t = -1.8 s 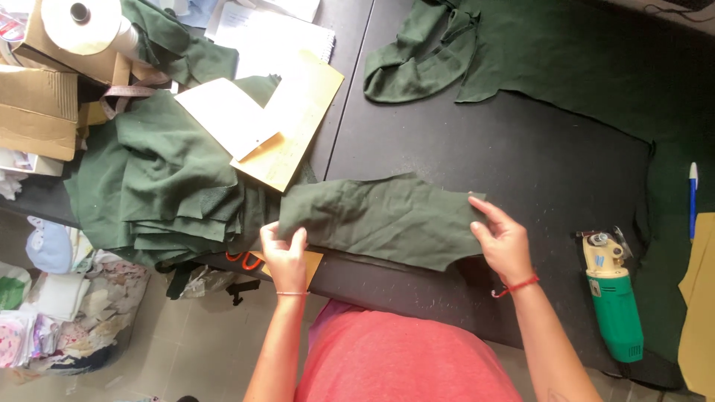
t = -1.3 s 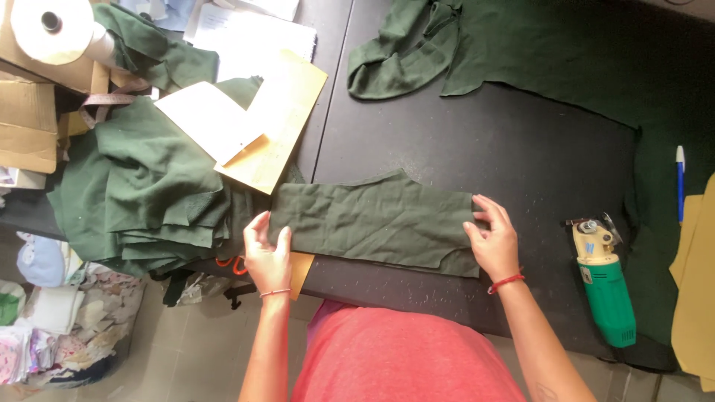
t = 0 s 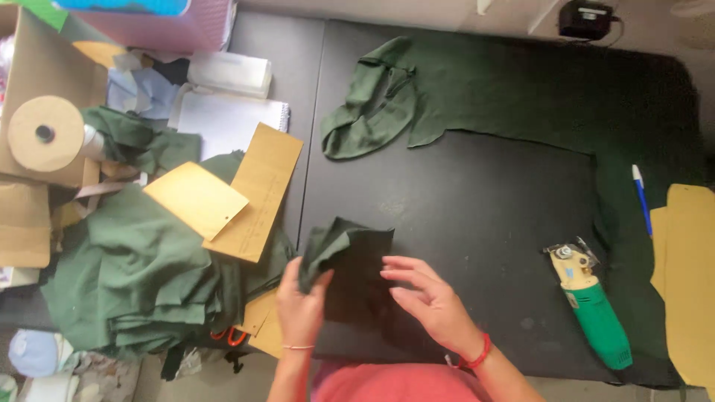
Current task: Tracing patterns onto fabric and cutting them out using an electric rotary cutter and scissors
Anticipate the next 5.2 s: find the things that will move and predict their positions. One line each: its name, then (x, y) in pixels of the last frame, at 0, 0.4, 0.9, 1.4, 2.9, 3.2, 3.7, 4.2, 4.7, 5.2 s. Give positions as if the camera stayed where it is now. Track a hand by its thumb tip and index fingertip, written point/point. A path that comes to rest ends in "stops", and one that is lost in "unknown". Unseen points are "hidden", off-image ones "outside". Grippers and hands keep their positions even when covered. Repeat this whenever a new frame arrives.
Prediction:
green fabric trouser-leg panel: (341, 255) (309, 261) stops
large green fabric remnant with long strip: (525, 95) (525, 95) (551, 103) (546, 102) (573, 141) (553, 161) (546, 164) (538, 162) (548, 167) (558, 176)
blue pen with white cap: (642, 200) (642, 200) (640, 192) (467, 94) hidden (479, 200) (439, 190) (442, 183) (478, 184) (516, 212)
left hand: (330, 273)/(311, 252) (346, 183)/(332, 167) (359, 101)/(356, 102) (427, 250)/(424, 244) (359, 333)/(366, 312) (370, 320)/(354, 313) (368, 330)/(354, 325) (363, 328)/(352, 326) (360, 330)/(353, 331) (336, 340)/(350, 333)
right hand: (404, 288)/(387, 278) (563, 308)/(607, 278) (636, 215)/(653, 198) (469, 129)/(468, 88) (646, 136)/(638, 134) (480, 212)/(476, 206) (439, 209)/(441, 202) (439, 206)/(439, 195) (467, 207)/(468, 202) (497, 231)/(493, 217)

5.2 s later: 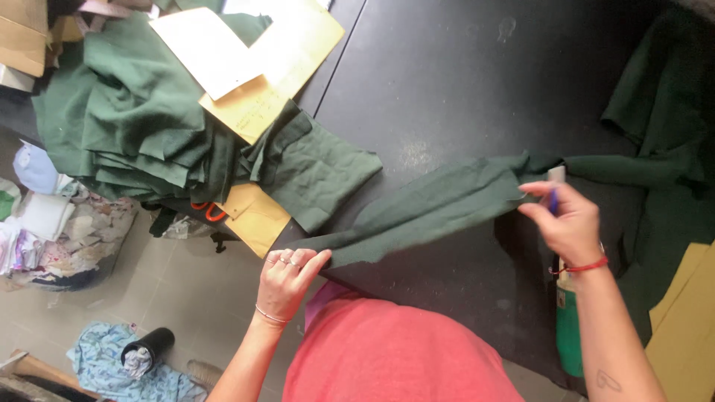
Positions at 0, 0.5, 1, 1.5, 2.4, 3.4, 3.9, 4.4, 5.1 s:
large green fabric remnant with long strip: (620, 170) (602, 174) (616, 174) (627, 172) (641, 169) stops
blue pen with white cap: (554, 192) (494, 233) (544, 201) (571, 186) (582, 185) (524, 187) (429, 213) (399, 206) (419, 240)
small rounded cardboard pocket pattern: (258, 222) (258, 222) (258, 222) (258, 222) (258, 222) (258, 222) (258, 222) (243, 219) (340, 256)
left hand: (311, 253)/(327, 252) (276, 275)/(287, 279) (270, 297)/(270, 281) (284, 265)/(293, 273) (414, 222)/(425, 221) (344, 170)/(363, 166) (246, 218)/(240, 219) (279, 211)/(284, 197) (312, 272)/(328, 228)
right hand: (522, 205)/(524, 189) (497, 240)/(489, 239) (529, 203)/(540, 199) (543, 199)/(560, 190) (544, 195)/(553, 184) (502, 199)/(502, 178) (412, 224)/(401, 215) (385, 216)/(372, 211) (405, 245)/(390, 240)

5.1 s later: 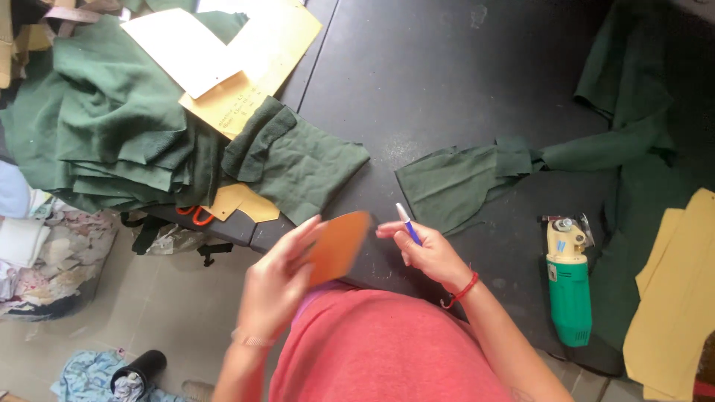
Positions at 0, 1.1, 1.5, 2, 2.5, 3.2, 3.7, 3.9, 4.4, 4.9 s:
blue pen with white cap: (410, 227) (488, 192) (505, 188) (524, 191) (506, 207) (517, 186) (467, 175) (449, 169) (513, 167) (501, 211)
small rounded cardboard pocket pattern: (333, 248) (438, 187) (438, 188) (439, 185) (442, 189) (436, 184) (434, 178) (431, 182) stops
left hand: (306, 266)/(318, 220) (442, 211)/(452, 195) (437, 208)/(450, 191) (434, 212)/(449, 186) (413, 175)/(413, 167) (429, 215)/(454, 191) (445, 219)/(450, 200) (444, 213)/(447, 199) (442, 200)/(451, 193) (445, 208)/(465, 197)
right hand: (396, 233)/(381, 230) (457, 204)/(476, 188) (471, 195)/(481, 185) (490, 201)/(489, 195) (471, 213)/(476, 211) (489, 174)/(490, 175) (434, 178)/(436, 170) (419, 173)/(419, 165) (481, 163)/(483, 158) (483, 200)/(483, 188)

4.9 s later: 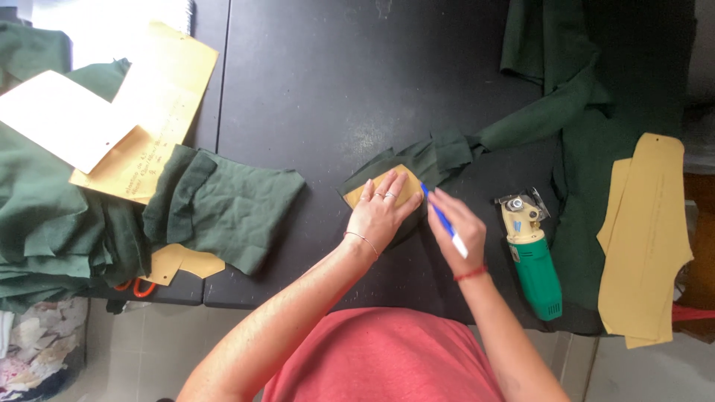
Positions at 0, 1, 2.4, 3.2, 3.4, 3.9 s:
blue pen with white cap: (445, 221) (456, 268) (454, 260) stops
small rounded cardboard pocket pattern: (384, 190) (398, 195) (276, 123) stops
green electric rotary cutter: (531, 256) (531, 256) (333, 295) (353, 269) (366, 262) (409, 243)
left hand: (401, 214)/(418, 198) (369, 238)/(403, 203) (342, 235)/(359, 219) stops
right hand: (430, 206)/(427, 195) (443, 269)/(453, 290) (319, 280)/(341, 287) (345, 244)/(365, 260) (355, 236)/(376, 253) (375, 224)/(402, 228)

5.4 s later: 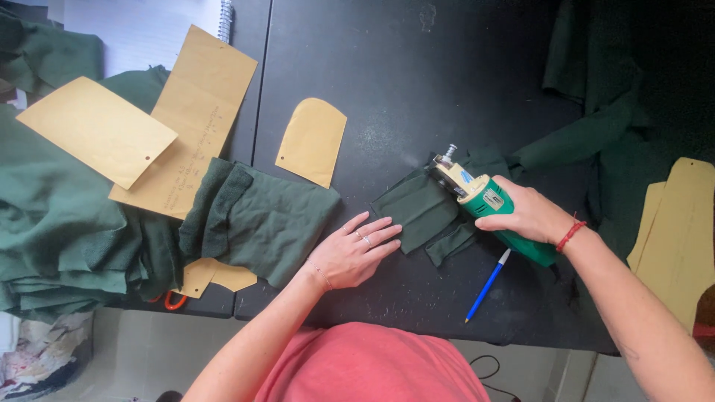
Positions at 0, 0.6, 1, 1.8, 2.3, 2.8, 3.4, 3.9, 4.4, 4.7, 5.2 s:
green electric rotary cutter: (492, 204) (484, 231) (448, 373) (400, 363) (402, 330) (403, 298) (551, 317) (567, 309) (551, 313) stops
orange-handled scissors: (169, 298) (169, 298) (169, 298) (169, 298) (169, 298) (169, 298) (169, 298) (169, 298) (169, 298) (169, 298) (184, 315)
small green fabric pocket piece: (416, 210) (410, 225) (408, 269) (407, 260) (407, 252) (416, 261) stops
tiny green fabric trimming: hidden hidden hidden hidden hidden (378, 266) (388, 284) (400, 274) (229, 355) hidden hidden
left hand: (378, 258)/(400, 243) (387, 279)/(403, 266) (361, 280)/(373, 283) (359, 296)/(372, 294) (361, 292)/(373, 288) (360, 292)/(370, 288) (396, 325)/(393, 284) (396, 305)/(389, 301) (200, 364)/(206, 372) (120, 340)/(100, 339) (173, 334)/(153, 335)
right hand: (474, 227)/(486, 200) (458, 257)/(470, 216) (432, 384)/(442, 360) (383, 362)/(399, 347) (376, 328)/(401, 320) (374, 299)/(402, 289) (520, 334)/(560, 333) (539, 314)/(591, 310) (431, 269)/(431, 259) (346, 275)/(341, 261) (288, 329)/(284, 312)

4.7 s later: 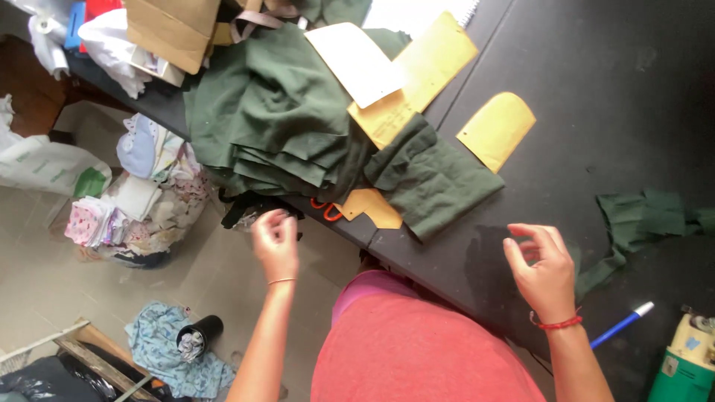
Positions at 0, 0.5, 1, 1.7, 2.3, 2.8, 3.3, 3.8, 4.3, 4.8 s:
orange-handled scissors: (327, 209) (340, 224) (333, 295) (660, 340) (610, 335) (563, 340) (572, 316) (570, 307) (573, 305) (600, 292)
small green fabric pocket piece: (551, 270) (551, 270) (551, 270) (536, 256) (522, 240) (500, 201) (518, 220) (531, 227) (536, 234) (543, 249)
left hand: (290, 220)/(278, 212) (337, 230)/(316, 227) (317, 344)/(336, 322) (560, 274)/(569, 233) (527, 236)/(531, 230) (499, 208)/(498, 192) (528, 229)/(532, 216) (543, 240)/(543, 221) (553, 250)/(552, 229) (558, 270)/(557, 251)
right hand: (510, 240)/(512, 225) (437, 265)/(436, 251) (404, 288)/(393, 285) (646, 343)/(628, 325) (647, 390)/(593, 333) (617, 393)/(534, 355) (636, 366)/(531, 306) (620, 358)/(535, 306) (611, 352)/(540, 300) (659, 354)/(562, 293)

